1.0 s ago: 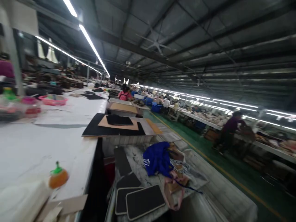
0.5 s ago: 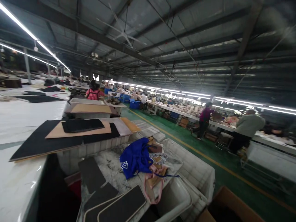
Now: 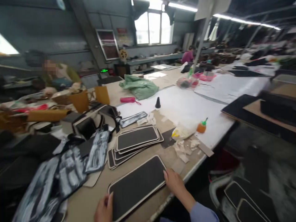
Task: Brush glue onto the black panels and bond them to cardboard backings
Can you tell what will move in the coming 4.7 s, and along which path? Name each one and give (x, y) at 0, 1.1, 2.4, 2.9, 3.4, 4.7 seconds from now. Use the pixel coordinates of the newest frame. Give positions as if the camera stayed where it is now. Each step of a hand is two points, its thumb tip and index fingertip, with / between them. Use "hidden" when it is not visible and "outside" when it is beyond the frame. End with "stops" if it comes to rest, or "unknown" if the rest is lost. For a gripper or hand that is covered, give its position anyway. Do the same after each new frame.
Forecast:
black panel bonded to beige backing: (137, 187) (142, 183) (142, 184) (142, 184) (139, 183) (139, 185)
left hand: (112, 193)/(112, 197) (109, 195)/(109, 201) (129, 190)/(127, 180) (141, 188)/(137, 174) (140, 188)/(135, 174) (114, 215)/(110, 208)
right hand: (164, 172)/(165, 175) (166, 173)/(169, 179) (165, 174)/(168, 179) (165, 173)/(170, 178) (140, 185)/(135, 170) (161, 167)/(161, 162)

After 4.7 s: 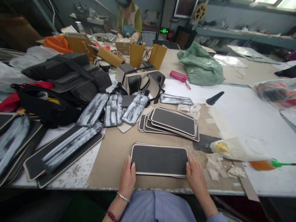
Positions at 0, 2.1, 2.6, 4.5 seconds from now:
black panel bonded to beige backing: (160, 160) (158, 165) (155, 162) (154, 164)
left hand: (133, 164)/(131, 156) (123, 150)/(132, 152) (132, 160)/(134, 157) (134, 161)/(136, 158)
right hand: (188, 164)/(187, 158) (193, 158)/(190, 155) (182, 161)/(179, 163) (183, 163)/(182, 166)

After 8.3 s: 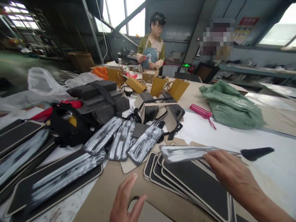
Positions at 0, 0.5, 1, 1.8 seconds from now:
black panel with glue-coated side: (197, 153) hidden hidden outside
left hand: (140, 194)/(136, 178) outside unknown
right hand: (213, 162)/(204, 160) outside outside outside

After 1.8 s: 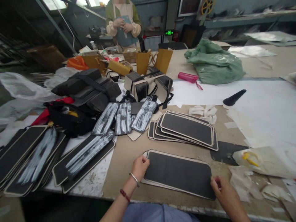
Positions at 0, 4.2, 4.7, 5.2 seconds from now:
black panel with glue-coated side: (179, 175) (174, 173) (173, 172) (176, 173)

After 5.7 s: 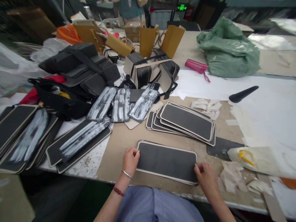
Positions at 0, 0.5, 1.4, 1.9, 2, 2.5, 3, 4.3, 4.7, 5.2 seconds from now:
black panel with glue-coated side: (166, 162) (167, 162) (165, 162) (167, 162) (167, 163) (166, 162) (167, 161) (165, 163) (162, 165) (159, 171)
beige cardboard backing: (166, 163) (166, 163) (166, 163) (166, 163) (166, 163) (166, 163) (166, 163) (165, 163) (162, 165) (159, 171)
left hand: (138, 151)/(138, 155) (138, 152)/(137, 156) (138, 151)/(137, 154) (137, 151)/(139, 153) (137, 151)/(139, 153) (148, 160)/(148, 149) (156, 161)/(157, 148) (136, 160)/(134, 150) (136, 158)/(136, 160) (136, 166)/(135, 164)
right hand: (196, 164)/(199, 171) (195, 163)/(198, 171) (197, 163)/(199, 172) (196, 164)/(199, 172) (196, 164)/(199, 172) (196, 163)/(199, 172) (200, 164)/(200, 167) (193, 161)/(193, 153) (193, 164)/(194, 156) (182, 186)/(177, 191)

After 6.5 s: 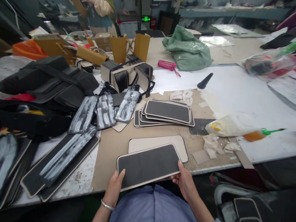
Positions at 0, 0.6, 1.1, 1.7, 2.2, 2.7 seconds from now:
black panel with glue-coated side: (149, 166) (151, 166) (148, 168) (153, 168) (165, 160) (163, 158)
beige cardboard backing: (149, 166) (151, 166) (148, 168) (152, 168) (165, 160) (163, 158)
left hand: (126, 169)/(126, 166) (123, 164)/(124, 163) (123, 165)/(124, 162) (129, 165)/(128, 158) (135, 148)/(139, 150) (140, 152)/(139, 150)
right hand: (177, 162)/(173, 167) (174, 167)/(173, 172) (174, 169)/(172, 174) (185, 169)/(179, 172) (190, 163)/(186, 165) (189, 161)/(183, 162)

